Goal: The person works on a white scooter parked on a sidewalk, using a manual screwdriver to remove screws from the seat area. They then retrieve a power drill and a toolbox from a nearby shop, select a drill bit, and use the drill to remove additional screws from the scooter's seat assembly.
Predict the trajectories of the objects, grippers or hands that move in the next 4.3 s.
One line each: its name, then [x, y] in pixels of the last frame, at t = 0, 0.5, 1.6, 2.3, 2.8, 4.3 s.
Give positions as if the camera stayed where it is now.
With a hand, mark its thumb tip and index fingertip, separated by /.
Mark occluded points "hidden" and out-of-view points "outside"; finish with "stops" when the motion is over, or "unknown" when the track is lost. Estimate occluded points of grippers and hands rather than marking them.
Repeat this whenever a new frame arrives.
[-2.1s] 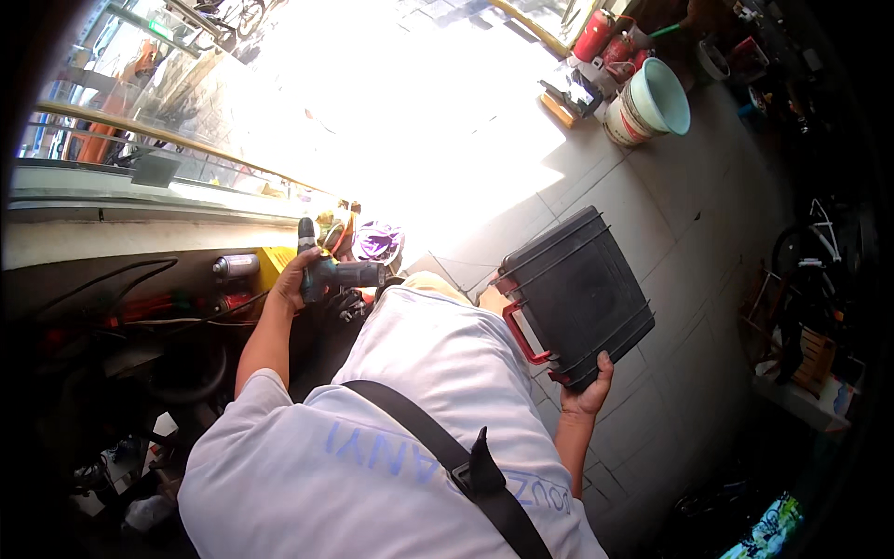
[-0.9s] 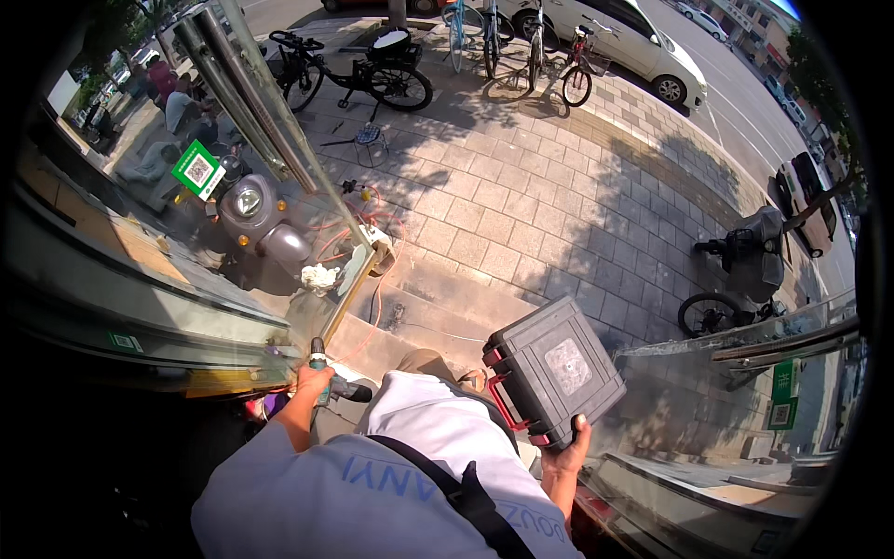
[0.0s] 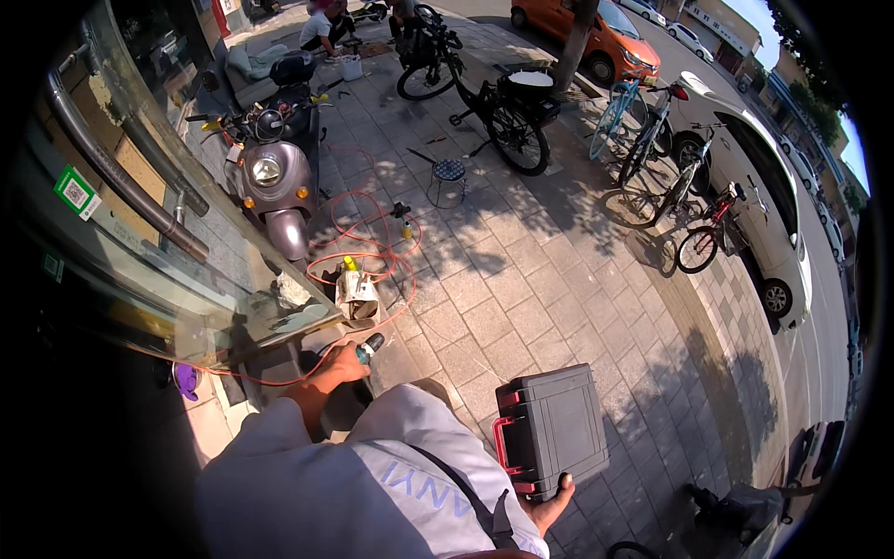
teal cordless drill: [363, 359] [433, 333] hidden hidden [517, 82] [460, 18]
black toolbox with red handle: [553, 430] [621, 313] [630, 132] [571, 68] [550, 42] outside
left hand: [371, 369]/[356, 348] [431, 344]/[421, 339] [578, 211]/[566, 217] [569, 130]/[562, 138] [518, 78]/[510, 84] [462, 17]/[458, 20]
right hand: [573, 481]/[558, 462] [643, 343]/[632, 339] [651, 136]/[646, 140] [589, 68]/[586, 72] [562, 40]/[560, 44] outside

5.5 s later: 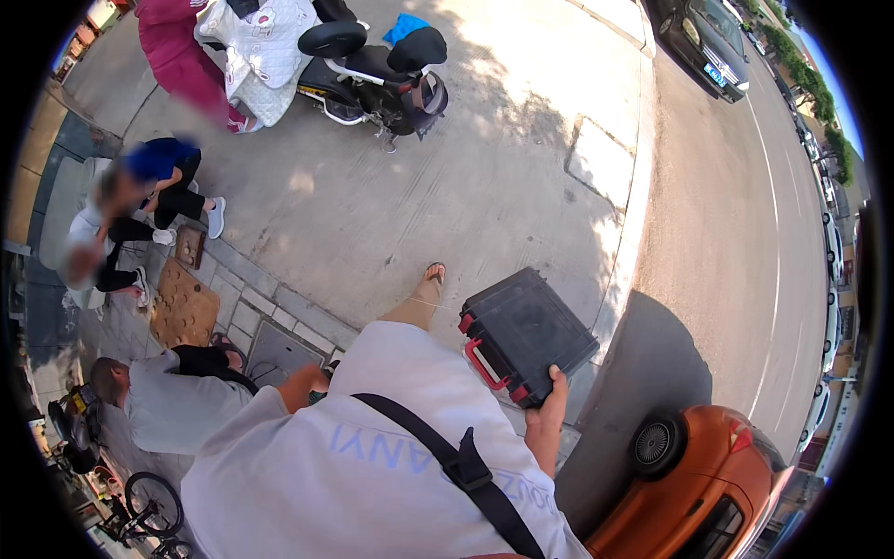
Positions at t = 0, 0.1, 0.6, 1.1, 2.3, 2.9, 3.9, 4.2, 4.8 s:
teal cordless drill: [330, 373] [343, 342] [406, 205] [496, 174] [425, 54] [403, 54] stops
black toolbox with red handle: [528, 335] [550, 294] [572, 147] [517, 46] [430, 49] [437, 52] stops
left hand: [330, 390]/[322, 378] [349, 361]/[343, 350] [414, 199]/[395, 201] [502, 164]/[489, 180] [418, 52]/[416, 57] [397, 50]/[397, 55] stops
right hand: [552, 372]/[550, 367] [577, 319]/[572, 316] [597, 146]/[595, 154] [534, 35]/[539, 44] [443, 37]/[444, 41] [455, 36]/[457, 42] [435, 44]/[437, 44] [432, 43]/[435, 42] [443, 44]/[448, 43]

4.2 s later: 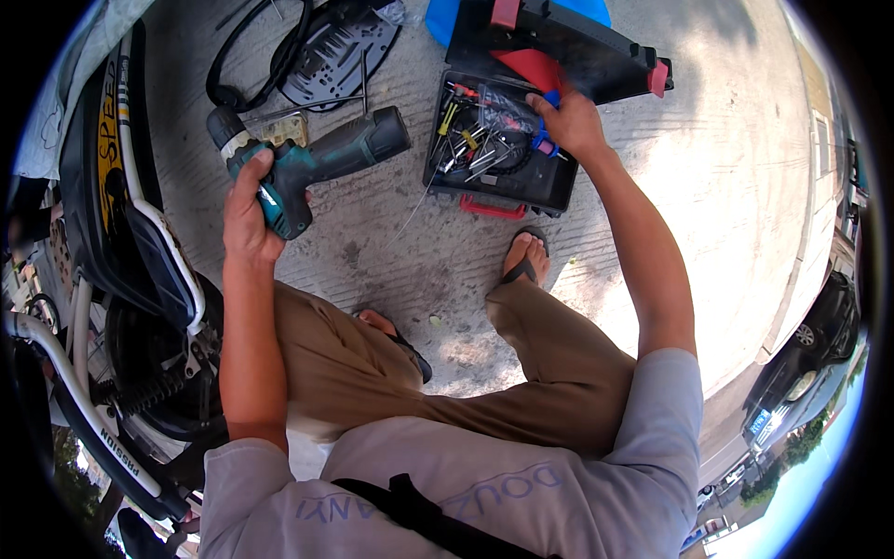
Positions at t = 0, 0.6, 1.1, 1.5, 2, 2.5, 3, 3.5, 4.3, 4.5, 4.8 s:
teal cordless drill: [296, 168] [291, 166] [280, 173] stops
flat red plastic piece: [531, 68] [574, 94] [569, 109] stops
blue plastic tool: [548, 129] [550, 149] [530, 175] stops
small clear plastic bag: [503, 108] [503, 108] [493, 107] [510, 113] [533, 120] [555, 128] stops
orange-handled small tool: [465, 91] [465, 91] [465, 91] [480, 119] [497, 135] [504, 119] [510, 103] [510, 103] [515, 110] stops
small yellow screwdriver: [448, 119] [448, 119] [448, 119] [448, 119] [448, 119] [448, 119] [448, 119] [448, 119] [477, 146] [486, 148] [480, 139]
left hand: [263, 152]/[275, 149] [260, 152]/[269, 148] [250, 161]/[259, 158] [256, 160]/[265, 155] [251, 162]/[260, 154] [252, 161]/[261, 155] [247, 164]/[258, 157] [254, 155]/[265, 149] [247, 163]/[257, 158] stops
right hand: [530, 98]/[551, 95] [561, 126]/[583, 131] [524, 136]/[525, 133] [495, 138]/[489, 114] [546, 159]/[533, 147] [502, 158]/[480, 130] [526, 145]/[515, 121] [532, 135]/[516, 102] [496, 155]/[485, 143] [503, 157]/[498, 146] [493, 145]/[499, 145]

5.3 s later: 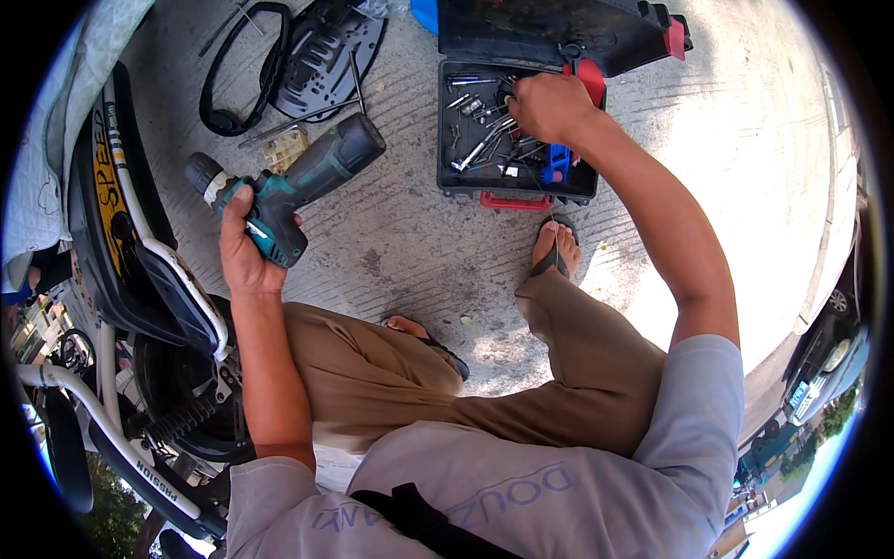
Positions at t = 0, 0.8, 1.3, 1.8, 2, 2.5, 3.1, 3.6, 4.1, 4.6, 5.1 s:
teal cordless drill: [278, 193] [291, 201] [312, 212] [302, 218] [303, 219] [284, 240] [302, 248] [293, 254] [315, 260] [309, 266] [300, 246]
small metal driver bit: hidden hidden hidden [378, 112] [261, 198] hidden hidden hidden [349, 191] [342, 190] [315, 192]
left hand: [245, 189]/[255, 180] [257, 194]/[259, 182] [297, 209]/[273, 188] [315, 228]/[272, 198] [323, 236]/[276, 200] [256, 213]/[258, 199] [217, 204]/[253, 193] [200, 215]/[240, 200] [243, 240]/[266, 223] [231, 246]/[256, 228] [217, 203]/[244, 206]
right hand: [520, 106]/[532, 105] [490, 105]/[499, 100] [487, 121]/[495, 110] [389, 121]/[396, 113] [276, 185]/[278, 172] [350, 216]/[302, 175] [351, 227]/[284, 211] [345, 227]/[281, 202] [379, 221]/[330, 213] [377, 221]/[311, 212] [339, 216]/[275, 207]

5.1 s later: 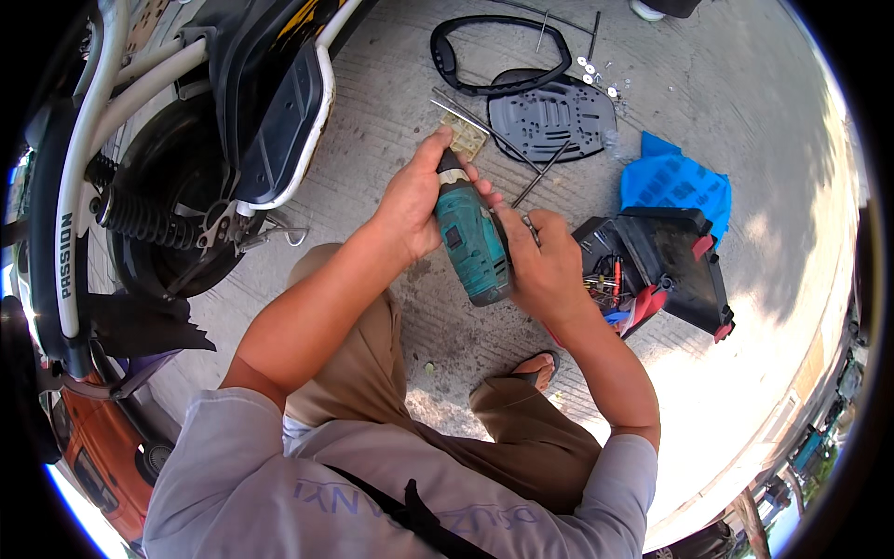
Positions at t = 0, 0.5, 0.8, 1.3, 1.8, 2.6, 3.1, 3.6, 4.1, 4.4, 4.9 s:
teal cordless drill: [474, 238] [485, 258] [487, 261] [494, 248] [493, 263] [480, 192] [493, 216] [495, 227] [500, 226] [480, 245] [461, 238]
small metal driver bit: [531, 226] [530, 221] hidden hidden hidden hidden [524, 236] [519, 236] [515, 236] hidden hidden
left hand: [446, 128]/[463, 161] [465, 134]/[485, 175] [485, 161]/[504, 192] [448, 124]/[478, 160] [499, 191]/[511, 204] [515, 220]/[501, 203] [522, 257]/[515, 223] [525, 269]/[519, 233] [526, 256]/[518, 227] [476, 146]/[481, 164] [427, 118]/[449, 148]
right hand: [511, 249]/[504, 203] [511, 257]/[508, 209] [517, 251]/[513, 217] [503, 258]/[511, 209] [524, 242]/[526, 233] [542, 254]/[528, 207] [543, 244]/[527, 221] [530, 257]/[511, 225] [530, 262]/[521, 203] [521, 260]/[514, 197] [506, 251]/[491, 212]

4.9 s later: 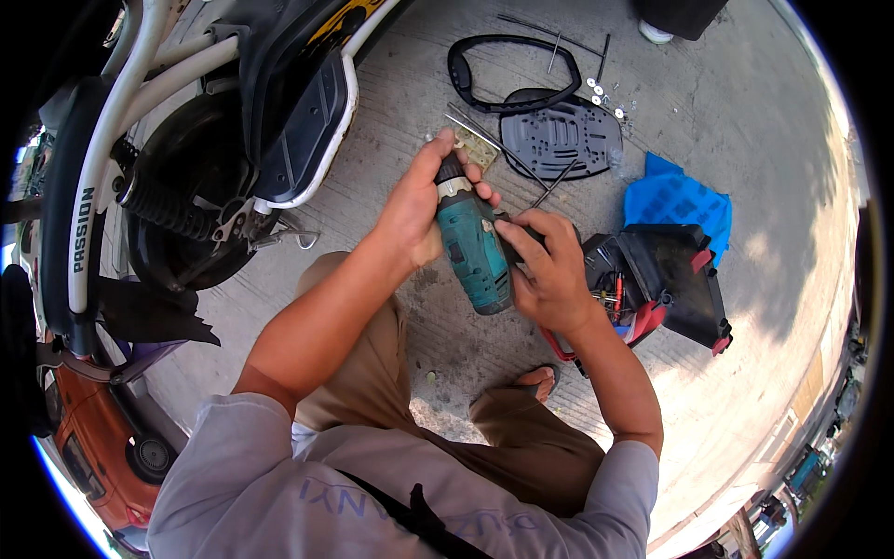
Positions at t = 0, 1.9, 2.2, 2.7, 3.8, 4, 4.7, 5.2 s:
teal cordless drill: [475, 245] outside outside outside outside outside outside outside
right hand: [516, 260]/[505, 221] outside/[255, 2] outside outside outside outside outside outside

